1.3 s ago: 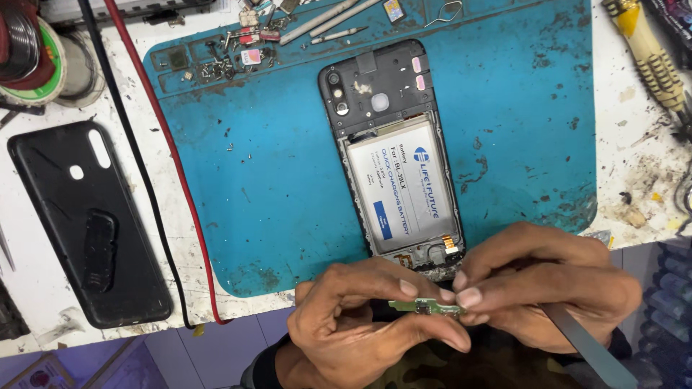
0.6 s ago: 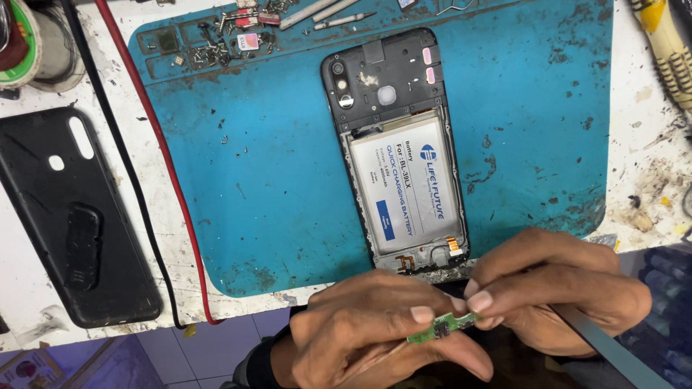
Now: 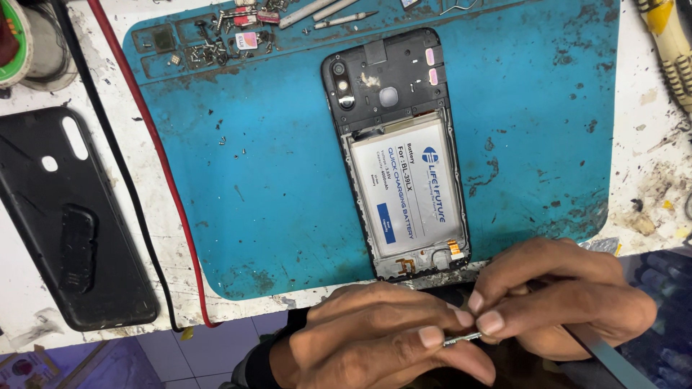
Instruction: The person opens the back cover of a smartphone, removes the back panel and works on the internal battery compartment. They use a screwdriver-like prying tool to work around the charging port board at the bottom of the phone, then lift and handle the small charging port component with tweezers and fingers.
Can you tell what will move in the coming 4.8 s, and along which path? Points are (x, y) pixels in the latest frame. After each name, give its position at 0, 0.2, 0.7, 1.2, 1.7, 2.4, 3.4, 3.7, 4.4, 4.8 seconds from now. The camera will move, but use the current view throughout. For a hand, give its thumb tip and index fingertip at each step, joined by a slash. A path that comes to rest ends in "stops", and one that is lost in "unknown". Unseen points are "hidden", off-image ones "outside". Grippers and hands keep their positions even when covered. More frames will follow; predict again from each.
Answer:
metal tweezers: (601, 352) (600, 348) (593, 343) (584, 351) (571, 358) (597, 347) (607, 342) stops
left hand: (491, 376)/(437, 319) (485, 373)/(441, 305) (483, 370)/(440, 309) (478, 358)/(440, 307) (482, 357)/(443, 313) (478, 348)/(441, 314) (477, 347)/(441, 304) stops
right hand: (486, 318)/(485, 297) (484, 318)/(474, 290) (494, 324)/(491, 301) (478, 331)/(483, 297) (474, 335)/(483, 306) (481, 318)/(487, 299) (489, 317)/(494, 303) (486, 318)/(492, 305) stops

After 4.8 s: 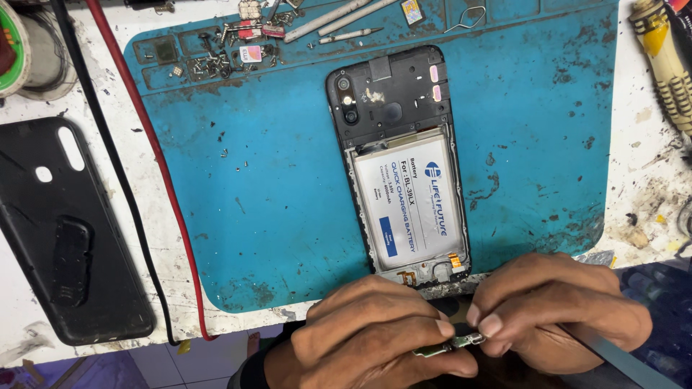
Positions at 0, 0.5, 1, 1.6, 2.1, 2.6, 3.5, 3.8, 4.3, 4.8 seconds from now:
small green charging port board: (451, 345) (449, 327) (458, 310) (445, 278) (453, 278) (453, 279) (524, 152) stops
metal tweezers: (608, 352) (617, 344) (618, 312) (591, 260) (616, 257) (624, 277) hidden hidden hidden (395, 172)
opened smartphone with exposed battery: (398, 168) (398, 168) (398, 168) (398, 168) (398, 168) (398, 168) (442, 131) (458, 122) (438, 118) (83, 234)
left hand: (477, 362)/(440, 319) (453, 340)/(433, 304) (441, 316)/(432, 303) (434, 290)/(412, 260) (433, 291)/(411, 261) (433, 294)/(414, 266) (458, 299)/(402, 207) (446, 268)/(400, 189) (367, 281)/(355, 165) (85, 287)/(35, 249)
right hand: (483, 328)/(493, 311) (477, 324)/(494, 297) (479, 289)/(500, 269) (485, 267)/(494, 253) (497, 269)/(510, 243) (483, 282)/(503, 251) (487, 143)/(487, 115) (497, 117)/(502, 88) (465, 165)/(472, 127) (428, 186)/(401, 145)

